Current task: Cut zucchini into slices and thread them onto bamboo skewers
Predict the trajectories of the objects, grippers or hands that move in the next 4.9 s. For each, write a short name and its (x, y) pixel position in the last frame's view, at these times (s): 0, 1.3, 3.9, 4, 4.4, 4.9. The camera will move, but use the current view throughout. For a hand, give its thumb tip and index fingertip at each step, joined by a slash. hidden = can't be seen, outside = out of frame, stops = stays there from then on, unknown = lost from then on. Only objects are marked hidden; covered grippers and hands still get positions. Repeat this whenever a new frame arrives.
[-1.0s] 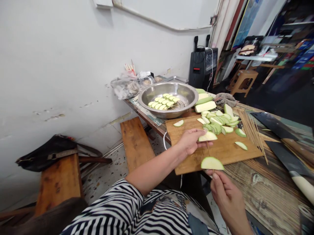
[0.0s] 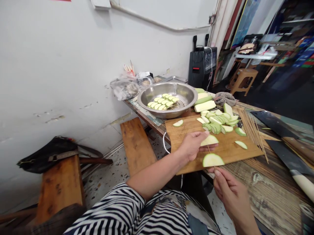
bamboo skewer: (213, 161) (229, 165) hidden hidden (258, 183) (262, 183)
half-moon zucchini slice: (213, 161) (232, 166) hidden hidden (263, 188) (266, 189)
half-moon zucchini slice: (210, 140) (223, 142) (179, 118) stops
small zucchini piece: hidden hidden (234, 132) (234, 130) (196, 134) hidden
left hand: (210, 131)/(211, 137) (222, 142)/(221, 139) (232, 133)/(234, 131) (227, 133)/(229, 131) (207, 129)/(204, 125) (224, 133)/(226, 130)
right hand: (215, 173)/(209, 170) (233, 179)/(238, 190) unknown

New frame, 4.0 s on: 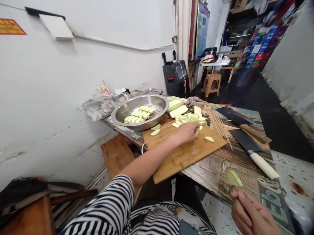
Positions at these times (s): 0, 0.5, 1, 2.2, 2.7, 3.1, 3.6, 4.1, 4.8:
bamboo skewer: hidden (219, 169) (221, 168) (191, 168) (190, 168) (192, 168) (190, 168) (187, 166) (185, 164)
half-moon zucchini slice: hidden (222, 172) (224, 172) (194, 175) (194, 176) (196, 176) (194, 177) (190, 173) (188, 171)
small zucchini piece: (200, 128) (170, 139) hidden (165, 135) stops
left hand: (195, 132)/(198, 130) (178, 132)/(176, 129) (194, 132)/(195, 129) (175, 137)/(176, 138) (176, 137)/(178, 138) stops

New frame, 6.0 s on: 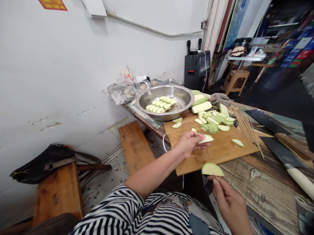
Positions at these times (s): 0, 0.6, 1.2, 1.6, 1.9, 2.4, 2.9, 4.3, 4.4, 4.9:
bamboo skewer: (210, 163) (208, 162) (206, 162) (205, 163) (209, 163) (212, 165) (222, 168) (260, 180) (254, 179) (219, 177)
half-moon zucchini slice: (212, 170) (210, 169) (208, 168) (207, 168) (210, 163) (213, 166) (223, 169) (262, 177) (253, 177) (220, 176)
pale half-moon zucchini slice: (207, 138) (207, 137) (207, 138) (206, 139) (209, 145) (214, 147) (227, 150) (261, 164) (252, 163) (215, 164)
half-moon zucchini slice: hidden hidden hidden hidden hidden hidden hidden (240, 135) (231, 136) (204, 135)
left hand: (205, 136)/(204, 137) (205, 133)/(209, 137) (206, 133)/(209, 137) (205, 136)/(210, 140) (209, 141)/(213, 145) (212, 143)/(216, 146) (228, 144)/(229, 149) (239, 136)/(245, 129) (230, 135)/(239, 137) (202, 131)/(208, 132)
right hand: (213, 181)/(209, 178) (210, 180)/(207, 178) (208, 179)/(203, 178) (209, 178)/(203, 178) (212, 172)/(206, 173) (215, 175)/(209, 176) (224, 180)/(216, 177) (263, 188)/(252, 183) (254, 188)/(244, 183) (223, 190)/(214, 187)

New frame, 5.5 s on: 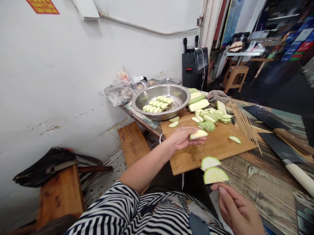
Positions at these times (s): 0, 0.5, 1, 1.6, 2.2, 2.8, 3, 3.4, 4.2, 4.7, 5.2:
bamboo skewer: (215, 175) (216, 176) (216, 175) (211, 168) (213, 168) (211, 167) (215, 168) (215, 167) (235, 169) (237, 178) (229, 178)
half-moon zucchini slice: (215, 176) (217, 176) (216, 176) (212, 170) (213, 169) (211, 167) (214, 163) (214, 164) (235, 163) (236, 169) (227, 172)
pale half-moon zucchini slice: (210, 163) (211, 164) (211, 163) (209, 158) (210, 157) (208, 155) (210, 152) (211, 153) (229, 151) (232, 156) (222, 159)
half-moon zucchini slice: (199, 134) (199, 134) (201, 136) (204, 137) (207, 137) (206, 137) (208, 140) (208, 141) (224, 140) (228, 143) (220, 147)
left hand: (198, 130)/(202, 131) (198, 130)/(203, 131) (200, 132)/(205, 133) (201, 130)/(205, 134) (204, 131)/(208, 135) (203, 132)/(207, 135) (207, 133)/(209, 137) (206, 130)/(212, 137) (205, 130)/(217, 134) (218, 139)/(219, 140) (221, 144)/(224, 147)
right hand: (219, 189)/(211, 189) (219, 190)/(212, 190) (218, 189)/(210, 187) (213, 183)/(206, 181) (217, 179)/(210, 181) (212, 178)/(208, 175) (217, 172)/(211, 176) (215, 176)/(210, 173) (236, 172)/(232, 177) (239, 177)/(233, 183) (232, 183)/(230, 191)

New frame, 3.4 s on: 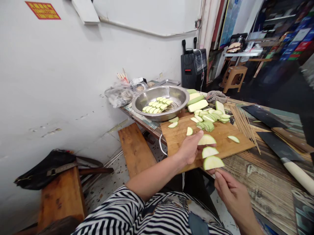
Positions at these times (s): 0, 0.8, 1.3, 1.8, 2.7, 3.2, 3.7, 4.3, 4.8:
bamboo skewer: (214, 166) (234, 168) (236, 176) (228, 176) (246, 176) (246, 178) (243, 179) (219, 163) (198, 157)
half-moon zucchini slice: (213, 163) (233, 162) (234, 168) (226, 171) (244, 170) (244, 171) (243, 172) (219, 157) (195, 144)
pale half-moon zucchini slice: (210, 152) (228, 150) (230, 155) (221, 158) (241, 158) (242, 159) (241, 160) (216, 147) (192, 135)
half-moon zucchini slice: (207, 140) (222, 139) (227, 143) (219, 146) (239, 148) (239, 149) (239, 149) (214, 138) (189, 128)
half-moon zucchini slice: hidden hidden hidden hidden hidden (216, 130) (228, 125) (191, 140) (181, 138)
left hand: (205, 130)/(211, 137) (204, 130)/(215, 133) (216, 138)/(218, 139) (219, 143)/(222, 146) (218, 127)/(206, 122) (213, 135)/(218, 126) (223, 125)/(221, 125) (191, 136)/(192, 135) (196, 137)/(198, 138)
right hand: (215, 175)/(209, 173) (234, 171)/(231, 176) (237, 176)/(232, 181) (231, 182)/(229, 189) (247, 182)/(239, 180) (247, 181)/(238, 180) (243, 186)/(235, 180) (220, 168)/(213, 167) (200, 165)/(195, 165)

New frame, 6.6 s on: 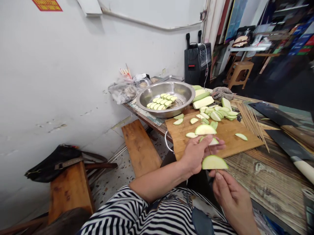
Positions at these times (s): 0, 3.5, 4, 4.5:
bamboo skewer: (214, 162) (216, 177) stops
half-moon zucchini slice: (214, 163) (217, 179) stops
pale half-moon zucchini slice: (211, 141) (212, 166) stops
half-moon zucchini slice: (205, 130) (208, 155) (210, 154) (211, 155)
half-moon zucchini slice: (191, 135) (196, 134) (201, 133) (205, 135)
left hand: (216, 136)/(220, 142) (197, 131)/(199, 131) (199, 129)/(201, 130) (202, 132)/(204, 132)
right hand: (215, 175)/(209, 175) (220, 193)/(215, 194) (218, 193)/(214, 193) (219, 191)/(215, 192)

